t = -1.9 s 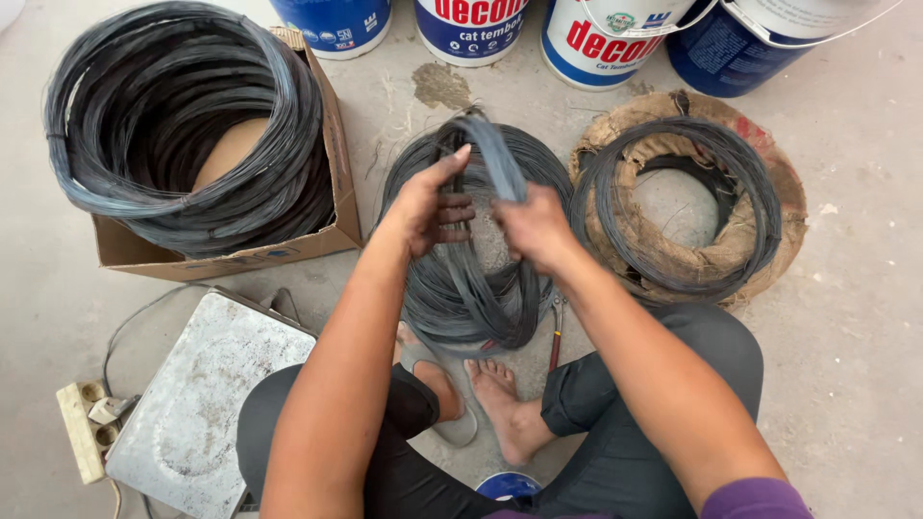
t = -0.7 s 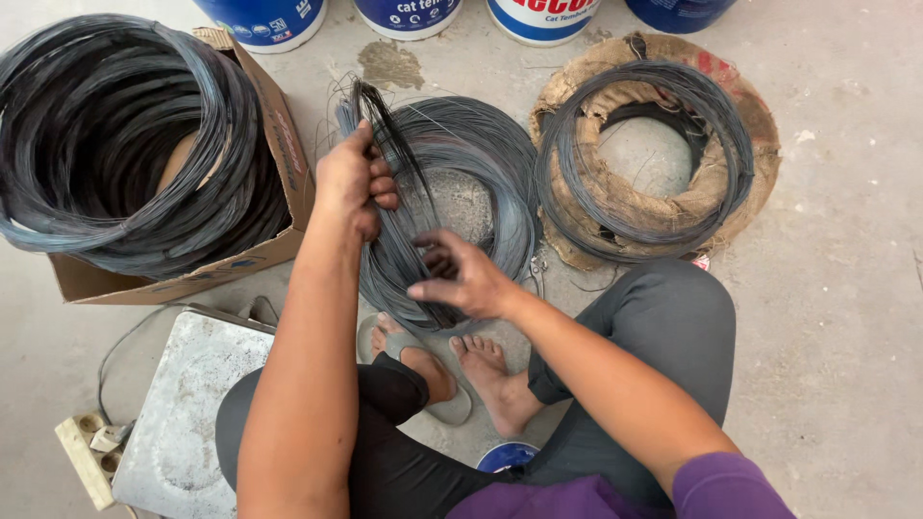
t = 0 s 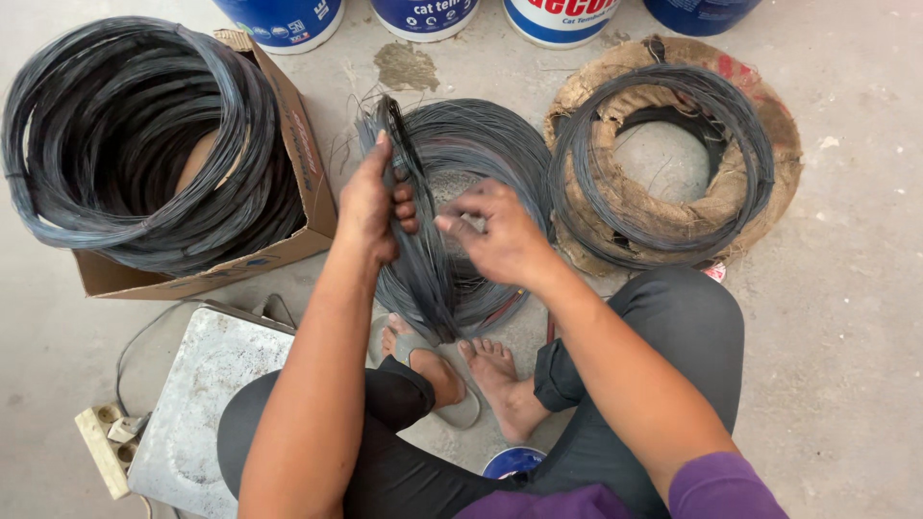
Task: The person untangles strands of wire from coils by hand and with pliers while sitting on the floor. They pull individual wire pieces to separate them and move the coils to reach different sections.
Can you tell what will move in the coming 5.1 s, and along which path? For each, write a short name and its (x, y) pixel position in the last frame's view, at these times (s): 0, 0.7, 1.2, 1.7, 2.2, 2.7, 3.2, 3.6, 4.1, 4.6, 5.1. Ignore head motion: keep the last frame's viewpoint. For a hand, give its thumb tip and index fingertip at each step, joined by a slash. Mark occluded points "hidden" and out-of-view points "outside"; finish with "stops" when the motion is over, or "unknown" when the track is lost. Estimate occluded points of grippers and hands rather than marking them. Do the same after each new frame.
small bundle of wire loops: (411, 216) (372, 223) (394, 211) (379, 230) (335, 204) (384, 211) (432, 206) (373, 228) (360, 228) (384, 229) (398, 215)
left hand: (385, 134)/(397, 174) (312, 120)/(330, 152) (350, 77)/(383, 88) (392, 157)/(401, 188) (312, 127)/(315, 161) (407, 155)/(404, 186) (457, 196)/(446, 188) (344, 148)/(361, 180) (370, 159)/(354, 186) (448, 186)/(421, 199) (463, 214)/(416, 199)
right hand: (445, 220)/(444, 220) (423, 321)/(446, 280) (414, 258)/(442, 274) (389, 285)/(401, 256) (477, 191)/(498, 185) (427, 169)/(402, 139) (426, 127)/(422, 109) (502, 190)/(523, 177) (451, 196)/(448, 195) (441, 236)/(396, 165) (471, 194)/(465, 176)

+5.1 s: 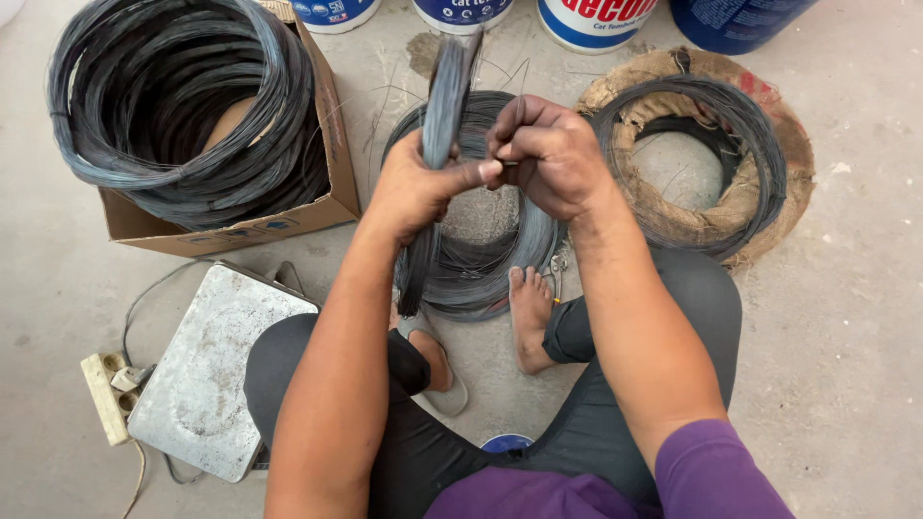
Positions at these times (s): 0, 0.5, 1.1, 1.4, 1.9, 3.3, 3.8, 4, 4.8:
small bundle of wire loops: (434, 166) (417, 160) (497, 153) (560, 133) (605, 147) (639, 135) (628, 136) (619, 140) (530, 138)
left hand: (496, 169)/(451, 154) (464, 117)/(438, 143) (448, 81)/(435, 91) (417, 165)/(336, 144) (417, 165)/(367, 140) (480, 211)/(436, 185) (445, 233)/(439, 226) (461, 203)/(449, 206) (541, 154)/(538, 177)
right hand: (503, 154)/(501, 135) (536, 183)/(561, 128) (486, 150)/(512, 167) (597, 121)/(635, 155) (690, 157)/(679, 165) (708, 94)/(731, 119) (715, 91)/(738, 112) (715, 100)/(727, 102) (581, 177)/(513, 133)

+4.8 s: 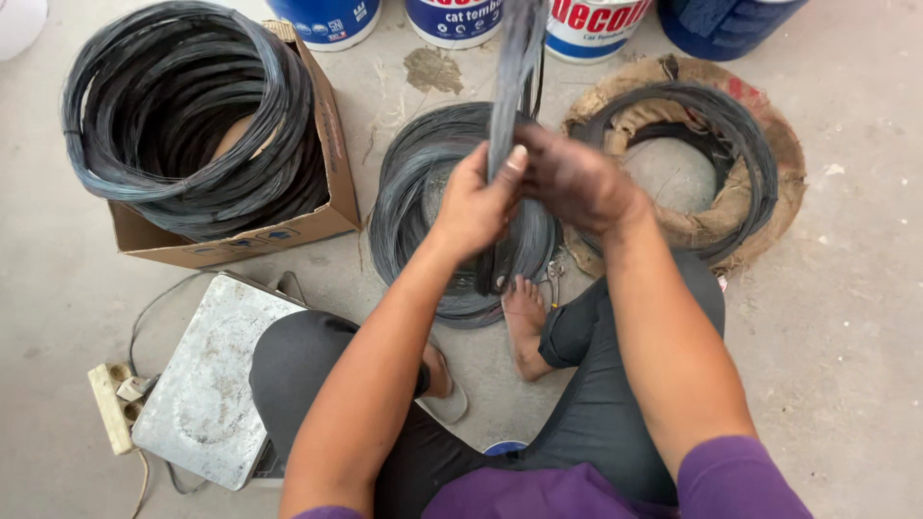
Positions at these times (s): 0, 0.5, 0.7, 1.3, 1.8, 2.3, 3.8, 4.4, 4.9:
small bundle of wire loops: (509, 137) (453, 155) (479, 145) (495, 108) (455, 111) (464, 95) (429, 122) (410, 116) (409, 120)
red-handled pliers: (555, 291) (555, 291) (555, 291) (555, 291) (555, 291) (555, 291) (561, 313) (606, 184) (519, 236)
left hand: (520, 152)/(519, 174) (465, 84)/(518, 101) (534, 218)/(521, 170) (483, 68)/(486, 106) (449, 42)/(464, 87) (427, 46)/(443, 99) (415, 66)/(417, 110) (385, 85)/(394, 140) (393, 106)/(397, 165)
right hand: (555, 171)/(494, 133) (470, 180)/(483, 191) (495, 109)/(488, 138) (429, 264)/(433, 214) (419, 256)/(440, 263) (406, 234)/(437, 253) (562, 295)/(569, 298) (607, 177)/(637, 144) (505, 216)/(496, 215)

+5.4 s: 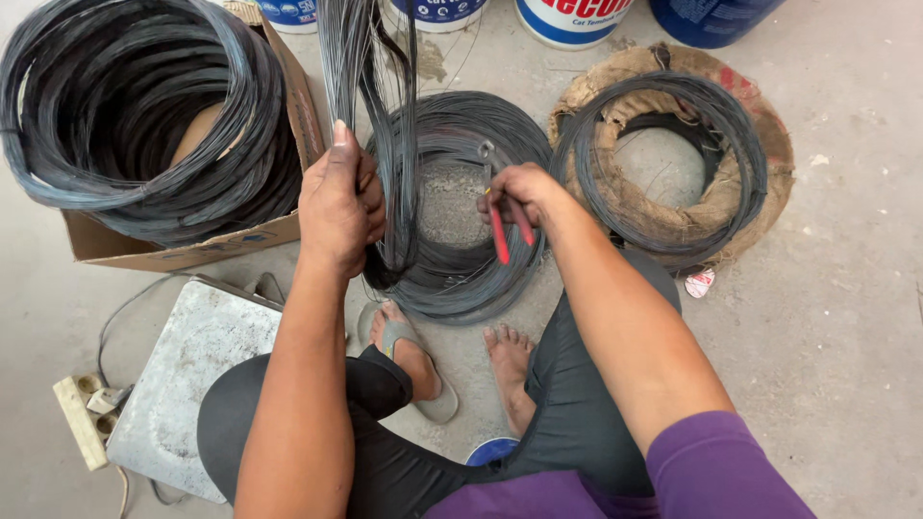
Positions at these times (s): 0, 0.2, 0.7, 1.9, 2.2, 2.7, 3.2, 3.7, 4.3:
small bundle of wire loops: (371, 130) (362, 141) (382, 133) (381, 141) (379, 146) (377, 149) (374, 153) (354, 150) (356, 130)
red-handled pliers: (502, 205) (510, 190) (566, 236) (560, 238) (564, 235) (552, 243) (565, 243) (579, 243) (543, 193)
left hand: (342, 122)/(355, 187) (327, 119)/(346, 181) (360, 109)/(362, 159) (360, 103)/(365, 153) (357, 103)/(360, 154) (359, 102)/(365, 149) (357, 99)/(365, 145) (317, 92)/(331, 147) (289, 89)/(324, 158)
right hand: (488, 202)/(486, 194) (503, 198)/(500, 182) (561, 237)/(553, 219) (557, 242)/(547, 231) (555, 237)/(548, 233) (556, 251)/(542, 235) (556, 239)/(551, 240) (575, 235)/(566, 241) (535, 201)/(535, 177)

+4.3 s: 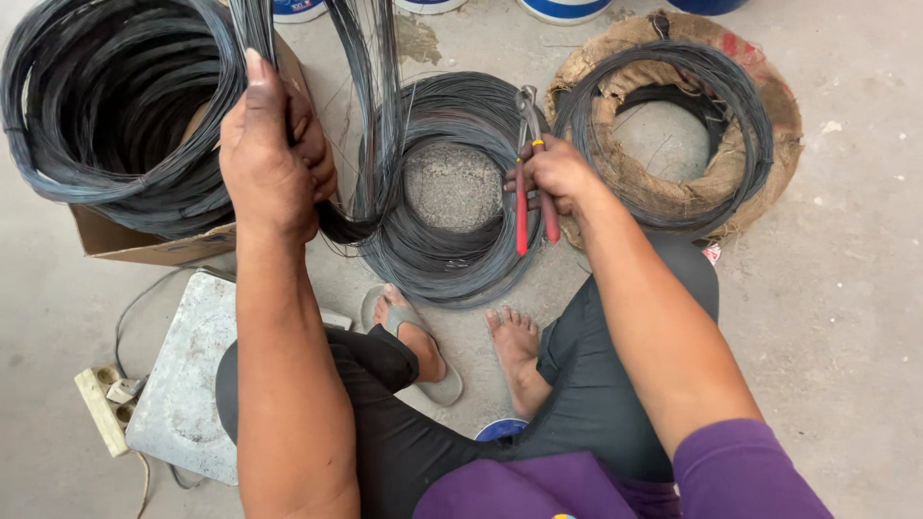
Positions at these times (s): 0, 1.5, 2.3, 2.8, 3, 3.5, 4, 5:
small bundle of wire loops: (320, 101) (357, 121) (361, 117) (368, 117) (372, 119) (370, 127) (367, 130) (350, 158)
red-handled pliers: (532, 170) (470, 116) (470, 127) (470, 127) (467, 126) (478, 131) (539, 144) (489, 207)
left hand: (247, 59)/(292, 132) (324, 155)/(341, 213) (325, 146)/(341, 206) (328, 149)/(345, 207) (330, 151)/(343, 213) (344, 153)/(359, 210) (335, 149)/(356, 206) (321, 150)/(347, 205)
right hand: (525, 179)/(524, 155) (465, 134)/(460, 116) (463, 150)/(461, 131) (465, 146)/(462, 130) (462, 144)/(461, 129) (471, 148)/(468, 136) (530, 167)/(530, 141) (495, 223)/(458, 186)

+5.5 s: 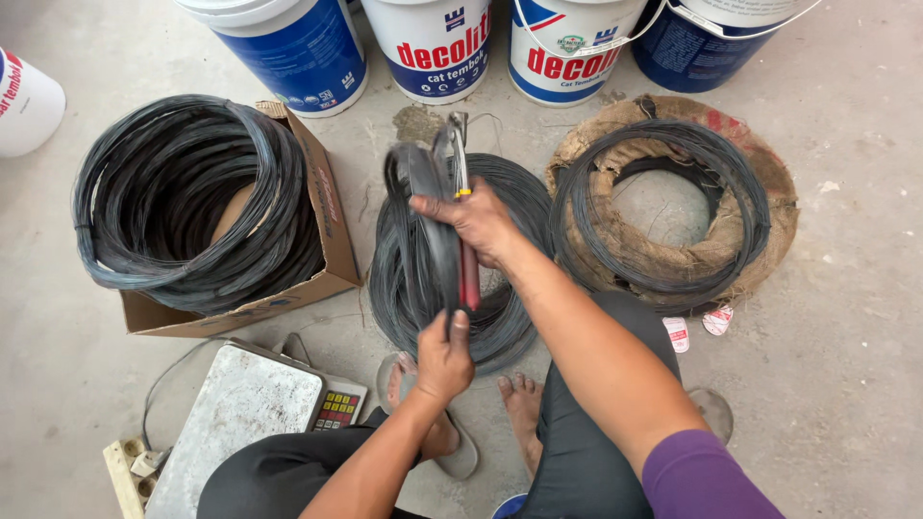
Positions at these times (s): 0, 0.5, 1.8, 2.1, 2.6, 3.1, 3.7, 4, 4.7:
small bundle of wire loops: (433, 231) (437, 237) (400, 255) (417, 268) (455, 275) (448, 277) (446, 280) (443, 281) (445, 289)
red-handled pliers: (464, 209) (473, 238) (516, 256) (558, 210) (509, 205) (523, 214) (527, 212) (544, 208) (544, 166)
left hand: (460, 313)/(463, 338) (492, 344)/(474, 322) (422, 199)/(441, 223) (434, 211)/(459, 235) (463, 240)/(490, 260) (461, 245)/(487, 267) (468, 243)/(490, 271) (465, 250)/(492, 271) (478, 273)/(501, 293)
right hand: (416, 203)/(446, 189) (448, 252)/(450, 229) (502, 258)/(496, 243) (566, 182)/(536, 180) (508, 222)/(494, 190) (519, 229)/(495, 212) (531, 227)/(514, 223) (546, 224)/(546, 214) (542, 172)/(542, 167)

